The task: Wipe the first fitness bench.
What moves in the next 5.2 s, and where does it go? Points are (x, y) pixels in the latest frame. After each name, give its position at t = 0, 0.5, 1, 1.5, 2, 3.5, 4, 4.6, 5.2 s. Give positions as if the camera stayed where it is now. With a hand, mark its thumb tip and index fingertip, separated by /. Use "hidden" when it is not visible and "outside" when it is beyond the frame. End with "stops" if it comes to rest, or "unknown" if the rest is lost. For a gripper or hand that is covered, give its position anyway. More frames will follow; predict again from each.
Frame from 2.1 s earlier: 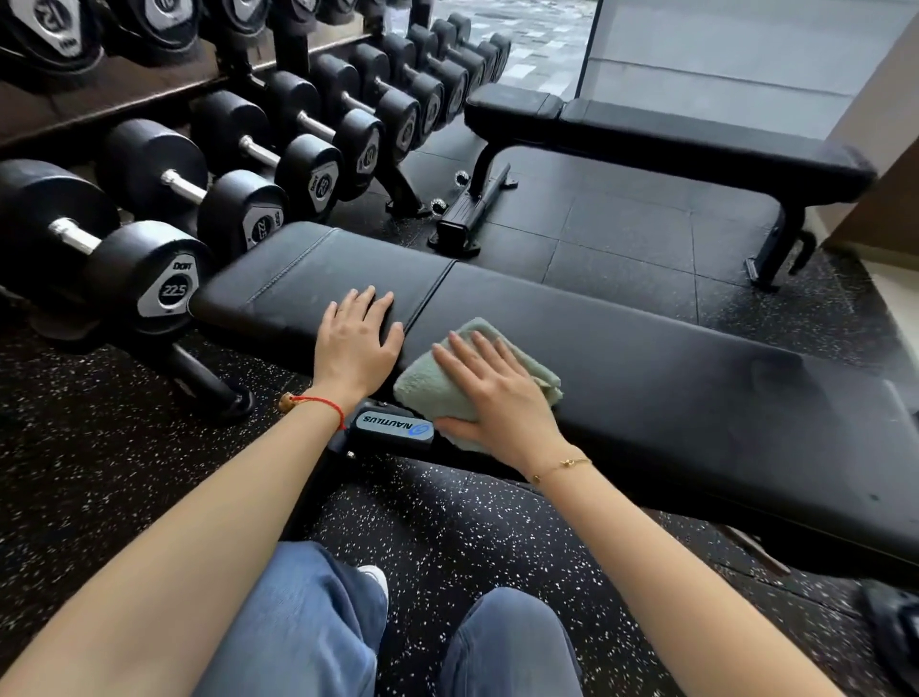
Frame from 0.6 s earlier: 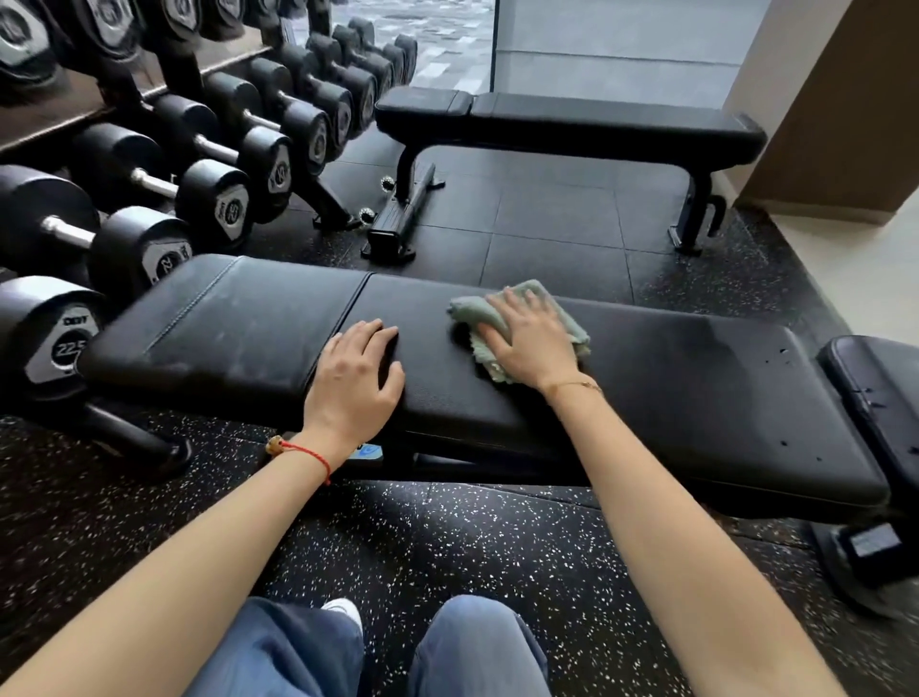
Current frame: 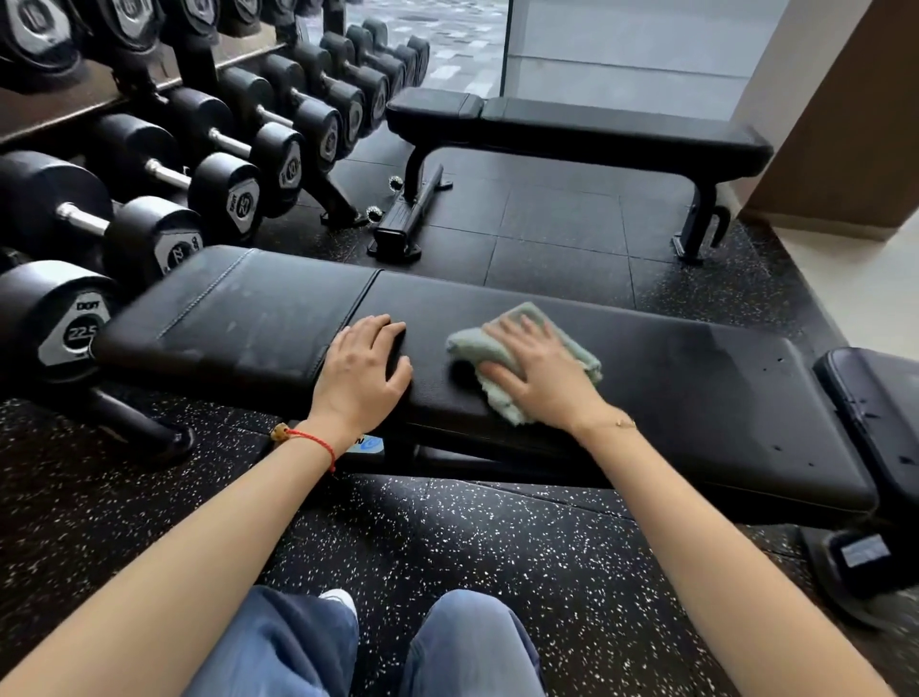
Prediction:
light green cleaning cloth: (523, 359) (528, 355) (492, 403) (497, 405) (502, 367) (582, 396) (576, 428) (590, 423) (634, 384)
left hand: (404, 359)/(397, 328) (403, 358)/(396, 324) (403, 357)/(396, 322) (345, 348)/(332, 310) (319, 344)/(311, 311) (416, 354)/(414, 316) (424, 360)/(421, 321) (425, 359)/(420, 322) (556, 375)/(551, 331)
right hand: (484, 365)/(487, 324) (492, 359)/(494, 319) (452, 447)/(454, 372) (452, 454)/(454, 374) (461, 371)/(465, 326) (551, 392)/(549, 349) (536, 464)/(531, 394) (540, 442)/(548, 374) (597, 377)/(606, 339)

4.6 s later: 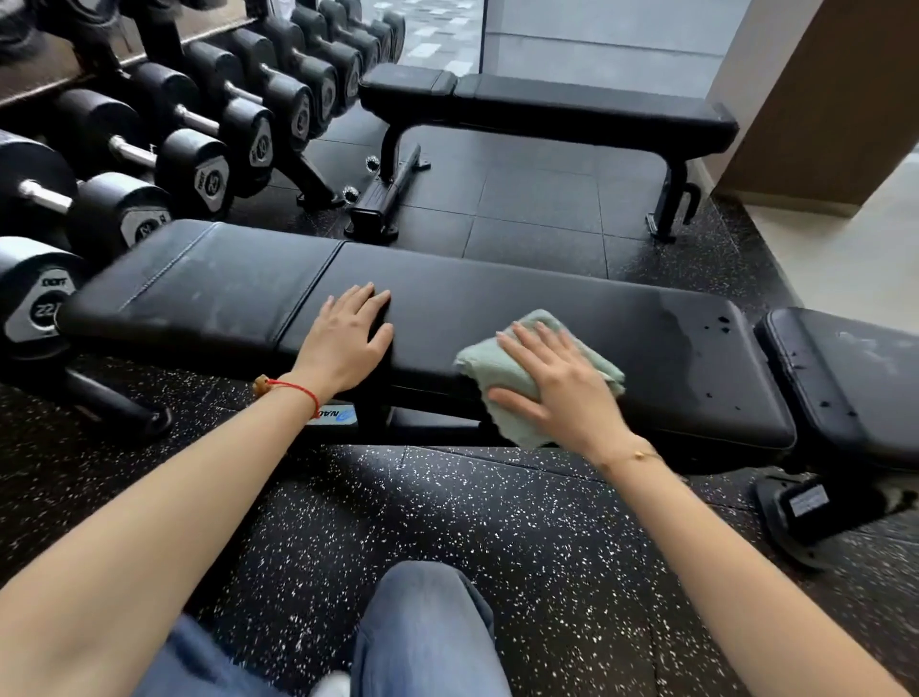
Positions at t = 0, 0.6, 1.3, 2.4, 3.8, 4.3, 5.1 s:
light green cleaning cloth: (537, 375) (582, 341) (712, 390) (662, 396) (733, 374) (698, 328) (651, 376)
left hand: (386, 323)/(382, 288) (510, 334)/(506, 294) (584, 349)/(574, 310) (561, 344)/(546, 307) (515, 340)/(502, 307) stops
right hand: (490, 393)/(500, 332) (548, 335)/(558, 301) (682, 377)/(685, 340) (633, 441)/(617, 369) (717, 375)/(708, 333) (670, 320)/(666, 289) (623, 386)/(601, 343)

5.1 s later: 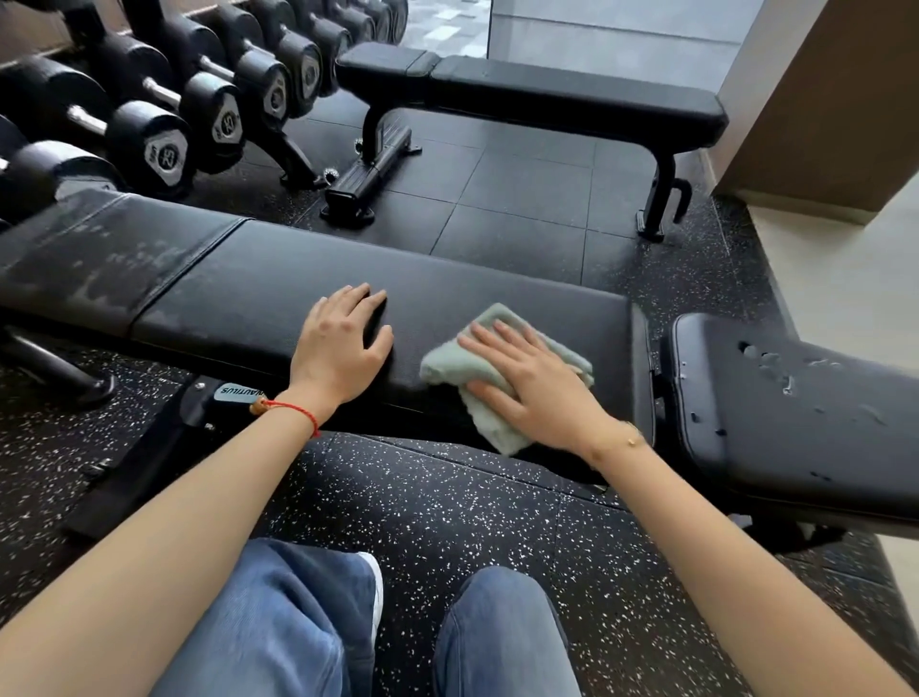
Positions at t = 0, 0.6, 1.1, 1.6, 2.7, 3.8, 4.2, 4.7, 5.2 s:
light green cleaning cloth: (505, 374) (578, 386) (501, 373) (481, 385) (552, 414) (577, 370) (527, 384) (505, 411) (535, 411)
left hand: (384, 327)/(378, 294) (385, 328)/(378, 292) (349, 318)/(340, 286) (344, 316)/(341, 286) (364, 318)/(355, 287) (443, 336)/(438, 298) (367, 328)/(363, 294) (351, 326)/(343, 291) (351, 328)/(344, 294)
right hand: (469, 382)/(462, 335) (542, 384)/(537, 337) (471, 383)/(458, 336) (448, 402)/(437, 343) (508, 456)/(513, 379) (544, 368)/(542, 321) (493, 387)/(484, 339) (473, 454)/(461, 381) (499, 460)/(497, 377)

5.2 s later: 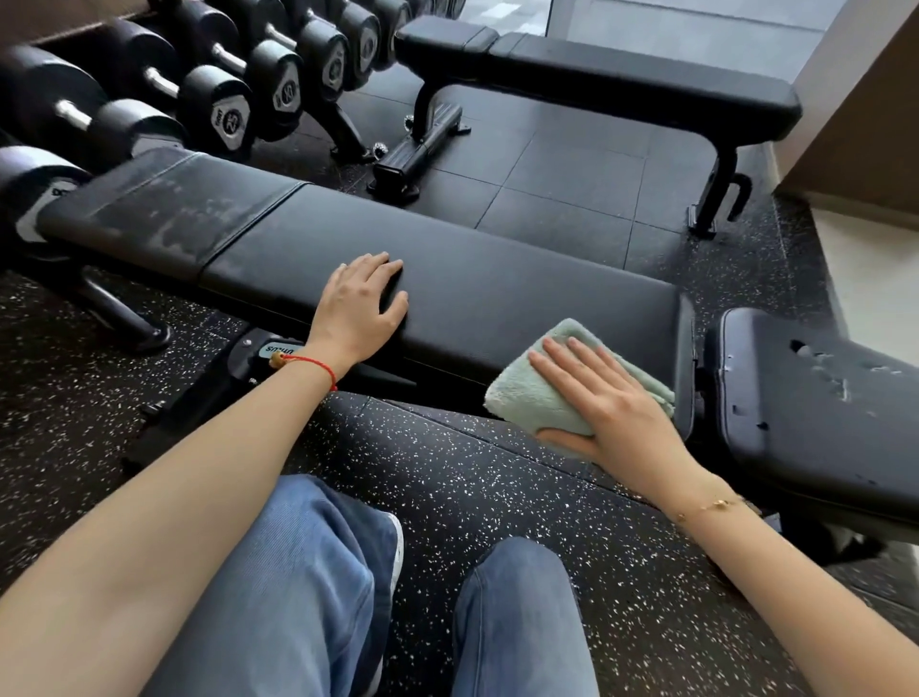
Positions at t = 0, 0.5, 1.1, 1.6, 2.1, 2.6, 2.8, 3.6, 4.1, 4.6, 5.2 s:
light green cleaning cloth: (574, 387) (612, 399) (733, 412) (754, 379) (763, 394) (790, 385) (846, 448) (859, 458) (810, 464) (856, 481) outside
left hand: (400, 294)/(396, 261) (443, 298)/(441, 264) (525, 321)/(524, 282) (628, 359)/(625, 313) (648, 356)/(642, 310) (671, 368)/(660, 320) (671, 370)/(660, 321) (664, 367)/(662, 325) (664, 367)/(659, 324) stops
right hand: (534, 431)/(539, 351) (563, 435)/(574, 361) (688, 416)/(688, 366) (707, 373)/(721, 333) (720, 387)/(727, 345) (750, 374)/(765, 333) (807, 434)/(816, 386) (817, 490)/(800, 405) (773, 518)/(770, 427) (825, 509)/(804, 427) (891, 462)/(879, 402)

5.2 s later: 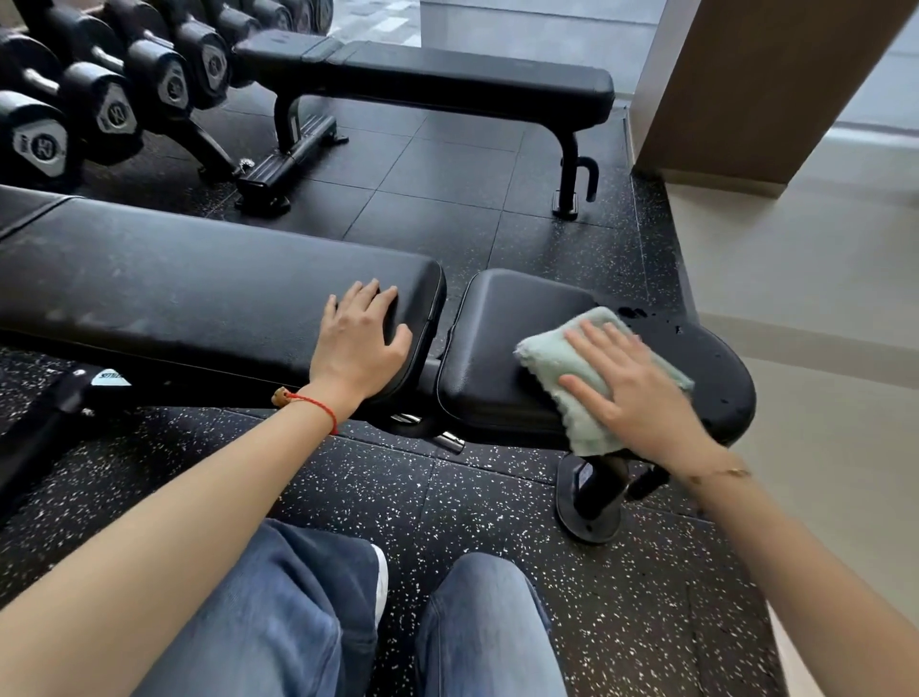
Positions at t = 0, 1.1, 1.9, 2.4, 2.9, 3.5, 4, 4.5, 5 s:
light green cleaning cloth: (600, 377) (492, 390) (621, 393) (617, 371) (682, 392) (598, 337) (487, 393) (511, 394) (528, 400)
left hand: (400, 324)/(389, 287) (403, 323)/(389, 285) (402, 325)/(389, 286) (403, 325)/(389, 286) (491, 346)/(484, 304) (415, 328)/(411, 288) (397, 327)/(392, 290) stops
right hand: (561, 378)/(570, 329) (453, 433)/(448, 358) (579, 395)/(586, 343) (581, 362)/(583, 321) (647, 377)/(659, 338) (561, 331)/(568, 291) (447, 436)/(445, 360) (464, 436)/(472, 356) (488, 447)/(493, 366)

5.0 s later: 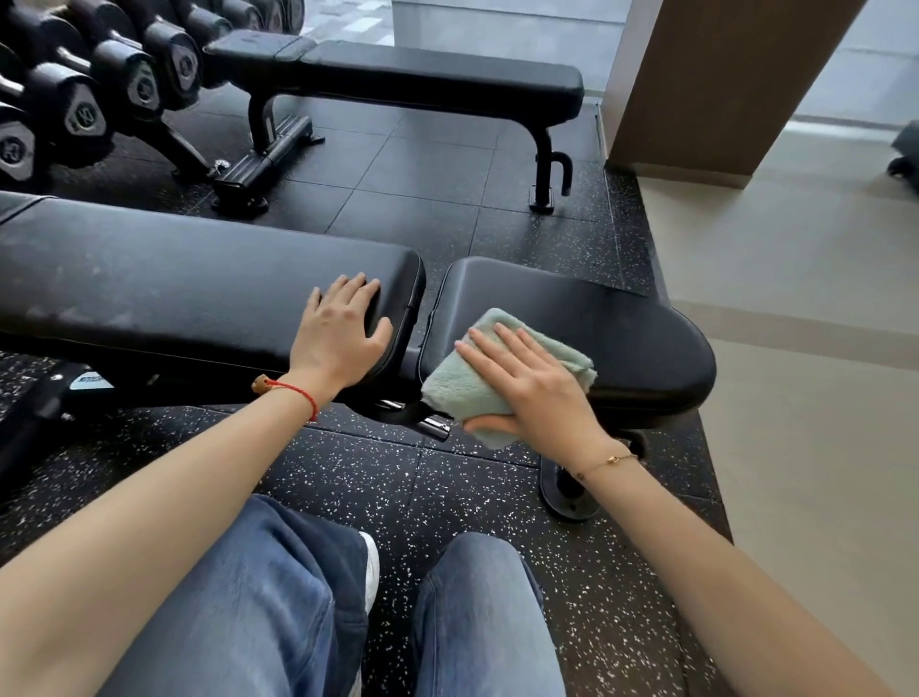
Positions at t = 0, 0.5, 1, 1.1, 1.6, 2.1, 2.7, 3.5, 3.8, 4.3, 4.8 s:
light green cleaning cloth: (505, 375) (547, 334) (563, 307) (524, 324) (469, 322) (519, 337) (497, 287) (595, 291) (591, 295) (645, 305) (440, 245)
left hand: (383, 319)/(373, 279) (382, 317)/(373, 279) (383, 316)/(374, 280) (381, 316)/(373, 280) (382, 316)/(372, 281) (380, 316)/(373, 281) (393, 280)/(386, 246) (406, 259)/(403, 247) (412, 251)/(404, 254) (414, 254)/(404, 255) (278, 223)/(274, 220)
right hand: (469, 421)/(472, 345) (507, 325)/(519, 286) (525, 295)/(541, 264) (487, 320)/(493, 280) (436, 323)/(435, 288) (485, 339)/(483, 296) (466, 273)/(480, 246) (566, 278)/(577, 281) (556, 278)/(568, 289) (621, 293)/(623, 298) (412, 226)/(423, 250)

